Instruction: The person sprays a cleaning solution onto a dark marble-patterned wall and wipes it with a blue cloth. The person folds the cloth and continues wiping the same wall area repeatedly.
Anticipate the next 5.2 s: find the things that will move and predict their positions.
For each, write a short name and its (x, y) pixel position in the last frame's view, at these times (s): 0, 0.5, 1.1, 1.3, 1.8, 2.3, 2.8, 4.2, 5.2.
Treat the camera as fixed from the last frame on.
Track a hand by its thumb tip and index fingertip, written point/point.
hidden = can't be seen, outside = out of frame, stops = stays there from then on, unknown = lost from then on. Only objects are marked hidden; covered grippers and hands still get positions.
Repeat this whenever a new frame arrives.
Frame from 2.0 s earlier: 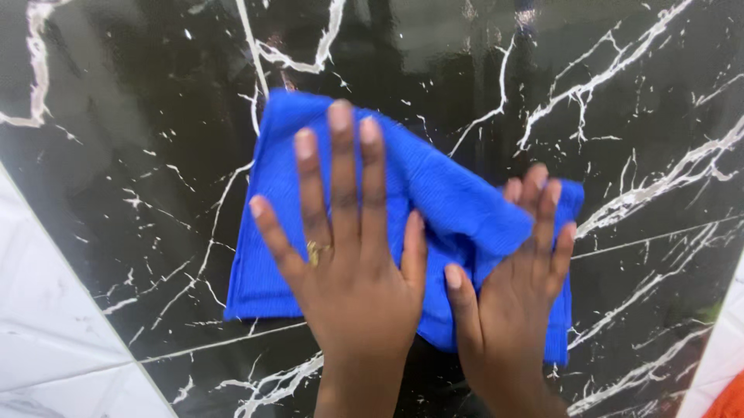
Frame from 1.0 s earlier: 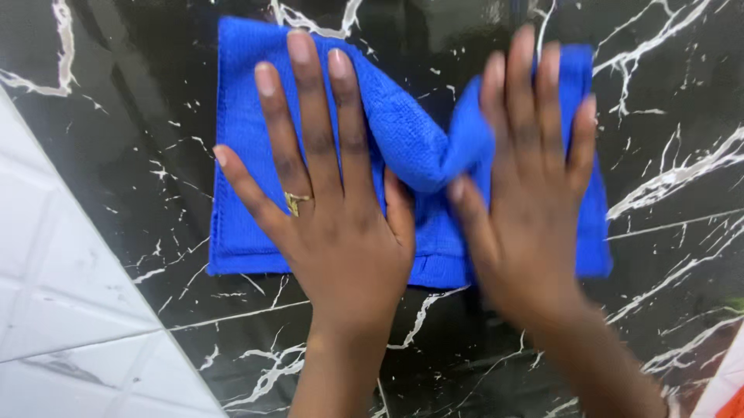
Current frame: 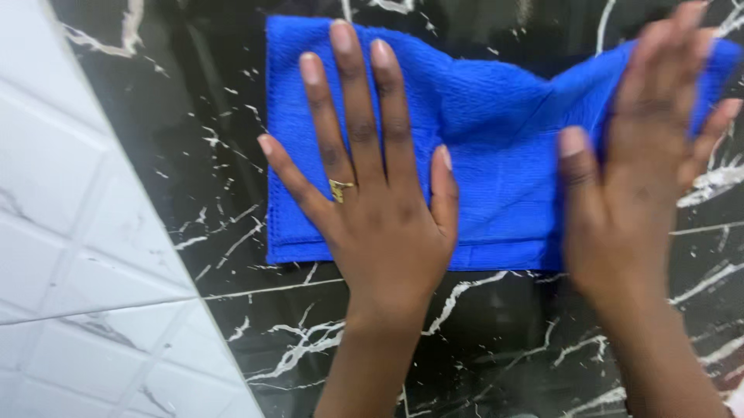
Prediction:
blue cloth: (482, 163) (473, 157) (454, 162) (453, 151) (466, 175) (444, 165) (456, 130) (496, 109) (503, 88)
left hand: (440, 138)/(375, 44) (430, 138)/(372, 46) (424, 133)/(372, 38) (427, 136)/(375, 41) (422, 158)/(353, 67) (398, 125)/(304, 13) (398, 106)/outside (468, 114)/(421, 14) (488, 104)/outside
right hand: (547, 107)/outside (527, 133)/(626, 39) (477, 218)/(520, 109) (477, 160)/(541, 51) (494, 145)/(582, 5) (470, 167)/(550, 47) (497, 117)/(571, 7) (561, 117)/(658, 12) (591, 73)/outside

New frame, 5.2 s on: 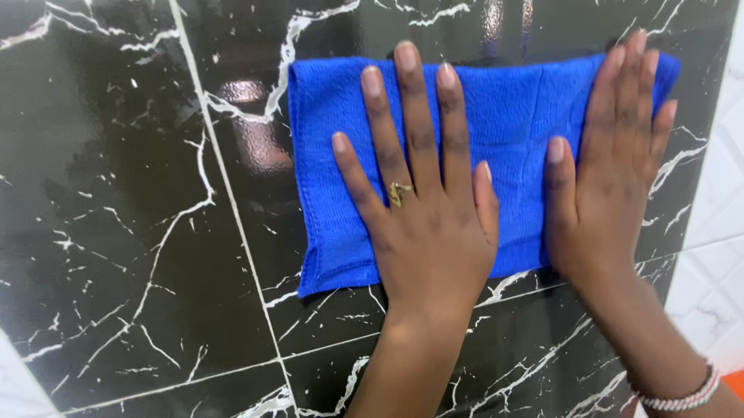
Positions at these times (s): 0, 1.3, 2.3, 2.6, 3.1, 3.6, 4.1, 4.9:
blue cloth: (494, 157) (513, 145) (557, 296) (575, 331) (650, 381) (624, 410) outside outside
left hand: (484, 170)/(440, 80) (510, 155)/(473, 67) (540, 288)/(505, 231) (558, 338)/(521, 286) (623, 394)/(592, 335) (591, 413)/(568, 356) outside/(549, 375) outside/(516, 373)
right hand: (556, 145)/(619, 68) (587, 127)/(652, 52) (590, 271)/(652, 226) (613, 321)/(657, 272) (694, 373)/(717, 320) (647, 389)/(670, 343) outside/(599, 376) (586, 410)/(600, 358)

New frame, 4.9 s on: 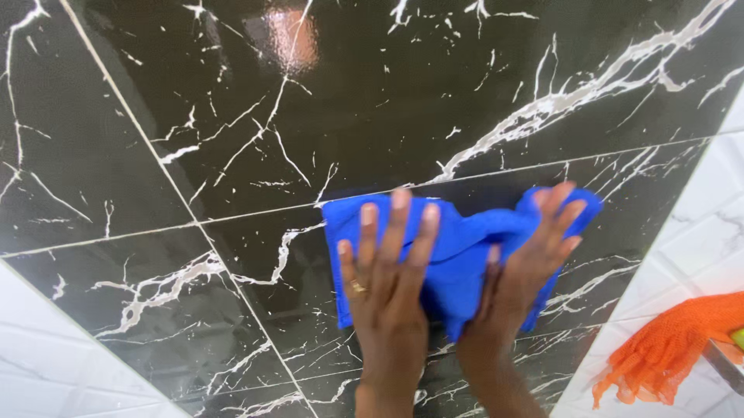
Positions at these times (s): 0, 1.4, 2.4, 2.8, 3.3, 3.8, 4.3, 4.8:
blue cloth: (453, 261) (286, 251) (180, 260) (85, 252) (57, 257) (93, 257) (201, 247) (240, 267)
left hand: (400, 264)/(428, 212) (237, 260)/(255, 226) (173, 268)/(143, 227) (81, 241)/(5, 219) outside (86, 272)/(64, 228) (211, 272)/(155, 230) (225, 270)/(215, 218)
right hand: (496, 254)/(542, 206) (329, 233)/(382, 182) (214, 274)/(212, 223) (122, 298)/(128, 236) (154, 269)/(147, 216) (151, 266)/(98, 214) (234, 257)/(246, 203) (265, 251)/(319, 209)

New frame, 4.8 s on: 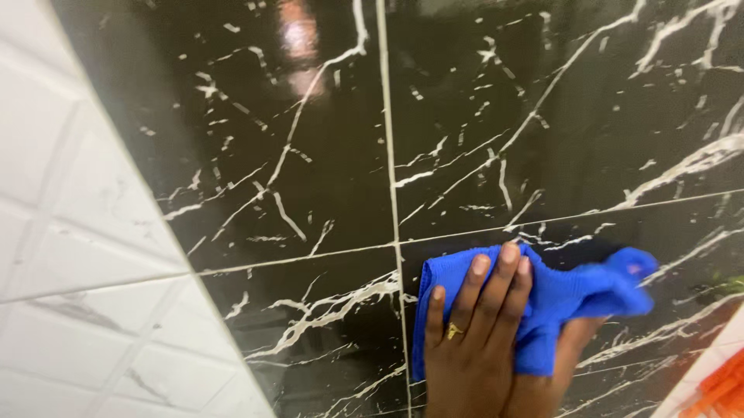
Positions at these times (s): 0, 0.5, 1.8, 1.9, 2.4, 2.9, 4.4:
blue cloth: (535, 308) (554, 301) (543, 294) (572, 289) (561, 245) (564, 259) (541, 277)
left hand: (516, 310)/(522, 259) (522, 299)/(532, 242) (526, 287)/(502, 231) (520, 289)/(504, 227) (633, 250)/(538, 175) (555, 260)/(475, 197) (524, 283)/(510, 219)
right hand: (558, 292)/(631, 256) (607, 310)/(640, 262) (560, 291)/(605, 225) (621, 279)/(678, 208) (551, 274)/(593, 219) (575, 287)/(644, 222) (562, 288)/(579, 211)

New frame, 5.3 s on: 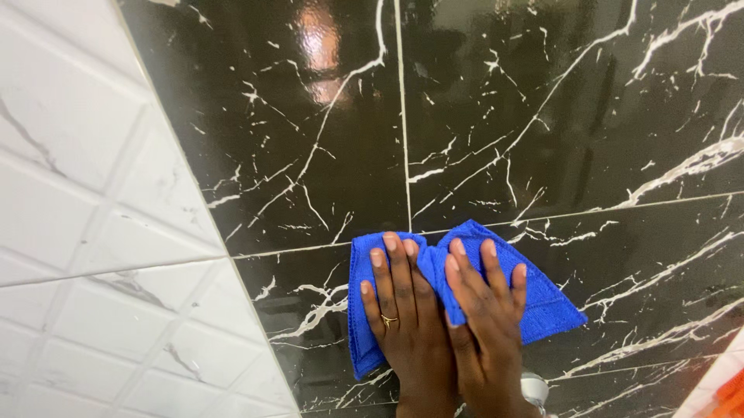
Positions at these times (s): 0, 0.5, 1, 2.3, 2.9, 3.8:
blue cloth: (444, 284) (428, 280) (434, 272) (496, 248) (523, 239) (548, 266)
left hand: (432, 274)/(399, 237) (388, 268)/(352, 221) (401, 270)/(367, 225) (481, 263)/(475, 216) (520, 258)/(523, 215) (525, 278)/(489, 234)
right hand: (453, 306)/(449, 253) (467, 281)/(485, 229) (485, 255)/(511, 203) (531, 242)/(547, 201) (543, 245)/(568, 197) (574, 252)/(654, 215)

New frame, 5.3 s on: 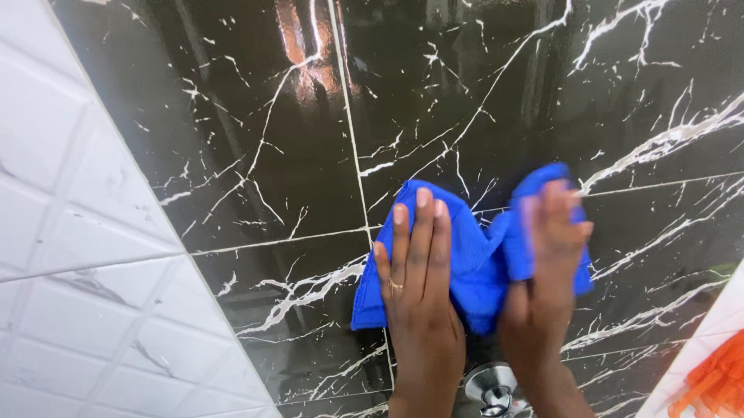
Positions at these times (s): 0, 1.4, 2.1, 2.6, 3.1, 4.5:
blue cloth: (474, 258) (436, 218) (417, 235) (415, 236) (398, 250) (253, 295)
left hand: (447, 269)/(446, 207) (417, 241)/(375, 189) (401, 245)/(352, 192) (392, 243)/(342, 187) (365, 264)/(329, 202) (211, 306)/(209, 249)
right hand: (522, 254)/(536, 197) (467, 214)/(490, 150) (451, 226)/(474, 163) (449, 221)/(472, 162) (436, 234)/(495, 189) (293, 287)/(332, 243)

